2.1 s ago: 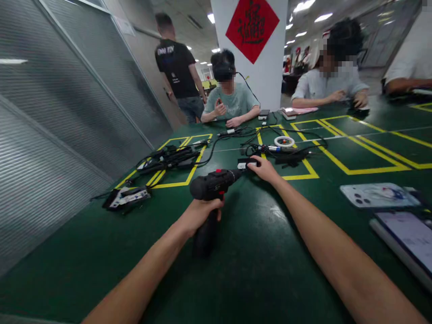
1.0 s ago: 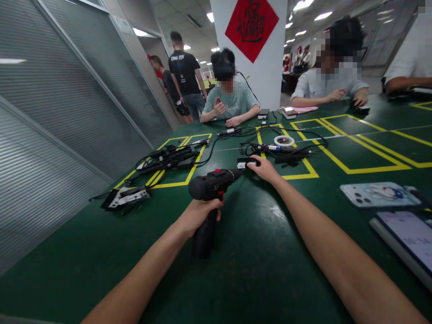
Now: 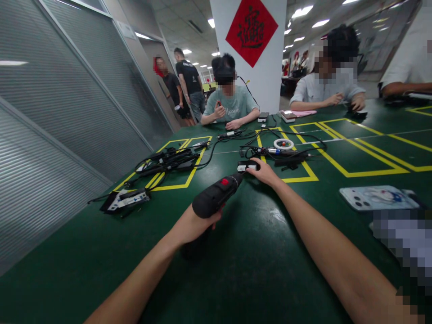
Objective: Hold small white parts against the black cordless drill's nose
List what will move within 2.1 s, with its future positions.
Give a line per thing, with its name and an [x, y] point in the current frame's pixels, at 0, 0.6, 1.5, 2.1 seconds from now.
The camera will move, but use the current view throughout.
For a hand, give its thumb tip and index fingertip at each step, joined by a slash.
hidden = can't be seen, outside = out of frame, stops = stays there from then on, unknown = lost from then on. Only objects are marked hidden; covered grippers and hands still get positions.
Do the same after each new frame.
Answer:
black cordless drill: [213, 202] [241, 236] [240, 239] [240, 239]
left hand: [222, 214]/[223, 211] [237, 250]/[246, 221] [243, 182]/[247, 169] [240, 180]/[243, 171]
right hand: [248, 170]/[250, 159] [254, 163]/[251, 160] [254, 167]/[249, 166] [251, 168]/[247, 166]

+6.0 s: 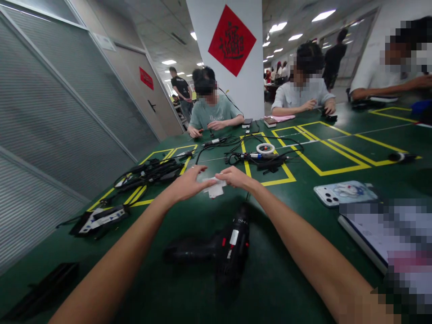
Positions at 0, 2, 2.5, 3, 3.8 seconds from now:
small white parts: [215, 187] hidden hidden [52, 277] [52, 277]
right hand: [217, 175]/[223, 183] [247, 168]/[244, 167] [243, 180]/[236, 172] [241, 180]/[234, 171] [241, 182]/[233, 169]

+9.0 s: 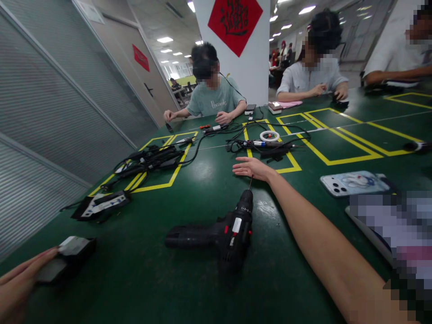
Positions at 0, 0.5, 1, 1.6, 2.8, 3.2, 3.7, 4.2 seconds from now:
small black holder: hidden hidden [217, 173] [229, 166] stops
small white parts: hidden hidden [221, 175] [229, 168] stops
right hand: [240, 167]/[236, 159] [239, 166]/[236, 159] [233, 168]/[231, 160] [229, 174]/[230, 161] [244, 154]/[244, 157] [244, 155]/[244, 157] [246, 154]/[244, 156] [248, 153]/[247, 154]

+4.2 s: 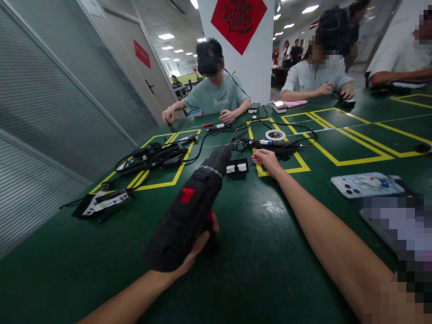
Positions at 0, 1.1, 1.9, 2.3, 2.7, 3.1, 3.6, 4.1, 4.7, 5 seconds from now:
black cordless drill: hidden [183, 208] [185, 207] [188, 208] [192, 208] [194, 207] stops
right hand: [255, 152]/[253, 153] [234, 170]/[238, 154] [235, 169]/[237, 156] stops

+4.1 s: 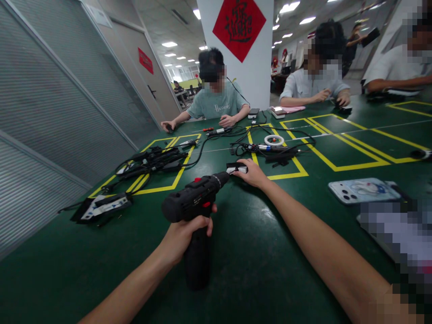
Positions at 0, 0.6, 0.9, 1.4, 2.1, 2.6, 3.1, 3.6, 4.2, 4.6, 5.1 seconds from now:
left hand: [209, 218]/[217, 207] [210, 216]/[217, 205] [211, 216]/[219, 207] [210, 216]/[216, 218] [214, 214]/[217, 212] stops

